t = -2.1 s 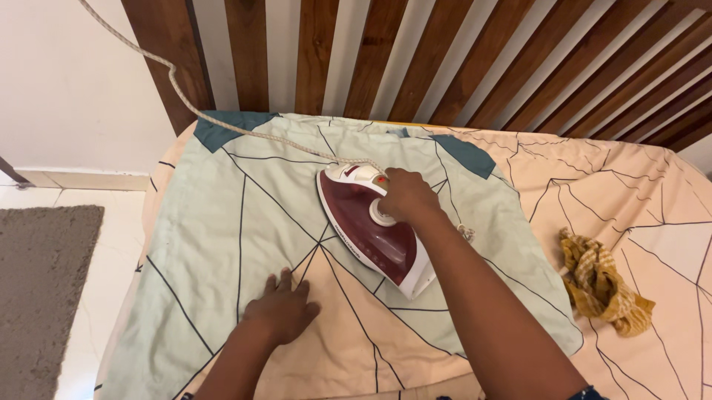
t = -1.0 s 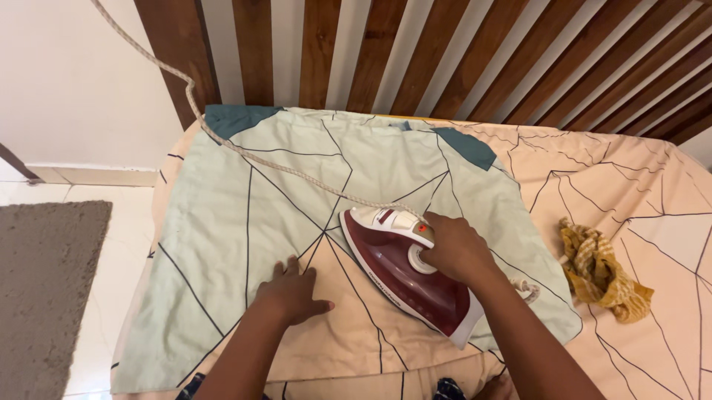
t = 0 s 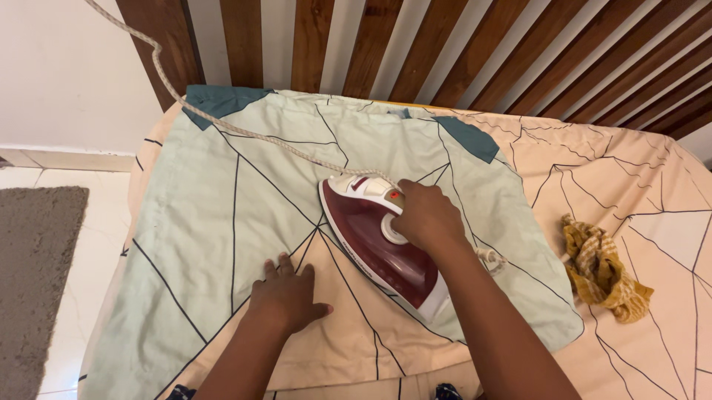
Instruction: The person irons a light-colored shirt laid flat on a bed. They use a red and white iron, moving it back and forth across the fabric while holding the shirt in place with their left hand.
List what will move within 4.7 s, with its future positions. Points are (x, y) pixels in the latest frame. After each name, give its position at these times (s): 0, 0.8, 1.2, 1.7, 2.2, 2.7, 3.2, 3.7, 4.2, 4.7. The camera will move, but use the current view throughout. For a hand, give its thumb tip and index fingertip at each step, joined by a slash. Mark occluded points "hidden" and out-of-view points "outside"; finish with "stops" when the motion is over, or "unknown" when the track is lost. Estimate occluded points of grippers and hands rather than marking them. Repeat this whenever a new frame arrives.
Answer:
red and white iron: (383, 240) (364, 216) (359, 203) (359, 198) (364, 207) (384, 241) (396, 262) (392, 254) (379, 228) (368, 203)
right hand: (400, 224)/(400, 192) (377, 194)/(378, 163) (371, 183)/(371, 153) (370, 179)/(372, 145) (374, 192)/(377, 165) (397, 228)/(402, 194) (412, 250)/(418, 220) (408, 239)/(412, 204) (393, 209)/(395, 177) (378, 183)/(382, 148)

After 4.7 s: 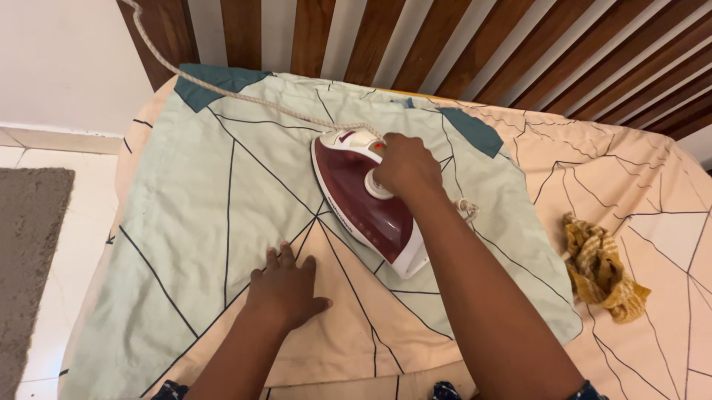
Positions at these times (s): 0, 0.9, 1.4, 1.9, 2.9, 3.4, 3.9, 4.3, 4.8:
red and white iron: (368, 198) (364, 186) (384, 221) (413, 267) (365, 213) (369, 218) (418, 272) (401, 273) (373, 265)
left hand: (328, 306)/(306, 263) (326, 304)/(305, 261) (319, 302)/(300, 250) (314, 303)/(296, 255) (329, 306)/(312, 264) (317, 308)/(298, 272) (313, 308)/(293, 271) stops
right hand: (380, 177)/(386, 141) (375, 169)/(382, 127) (395, 207)/(396, 171) (431, 256)/(432, 218) (380, 201)/(380, 161) (381, 207)/(379, 169) (448, 270)/(422, 229) (429, 268)/(411, 227) (388, 270)/(378, 223)

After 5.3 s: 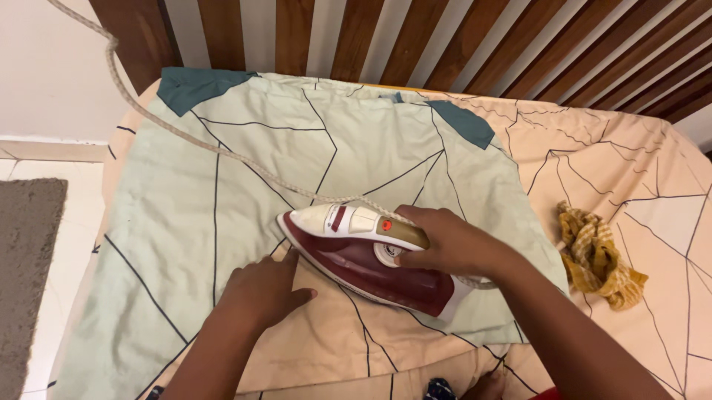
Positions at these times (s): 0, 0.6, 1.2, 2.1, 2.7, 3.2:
red and white iron: (372, 257) (388, 227) (358, 171) (353, 150) (407, 231) (388, 199)
left hand: (312, 297)/(289, 257) (316, 297)/(291, 270) (330, 299)/(309, 262) (310, 289)/(295, 246) (306, 290)/(290, 252) (313, 292)/(294, 258)
right hand: (398, 265)/(394, 233) (398, 214)/(415, 179) (365, 154)/(376, 122) (357, 130)/(370, 109) (411, 212)/(429, 193) (388, 178)/(409, 159)

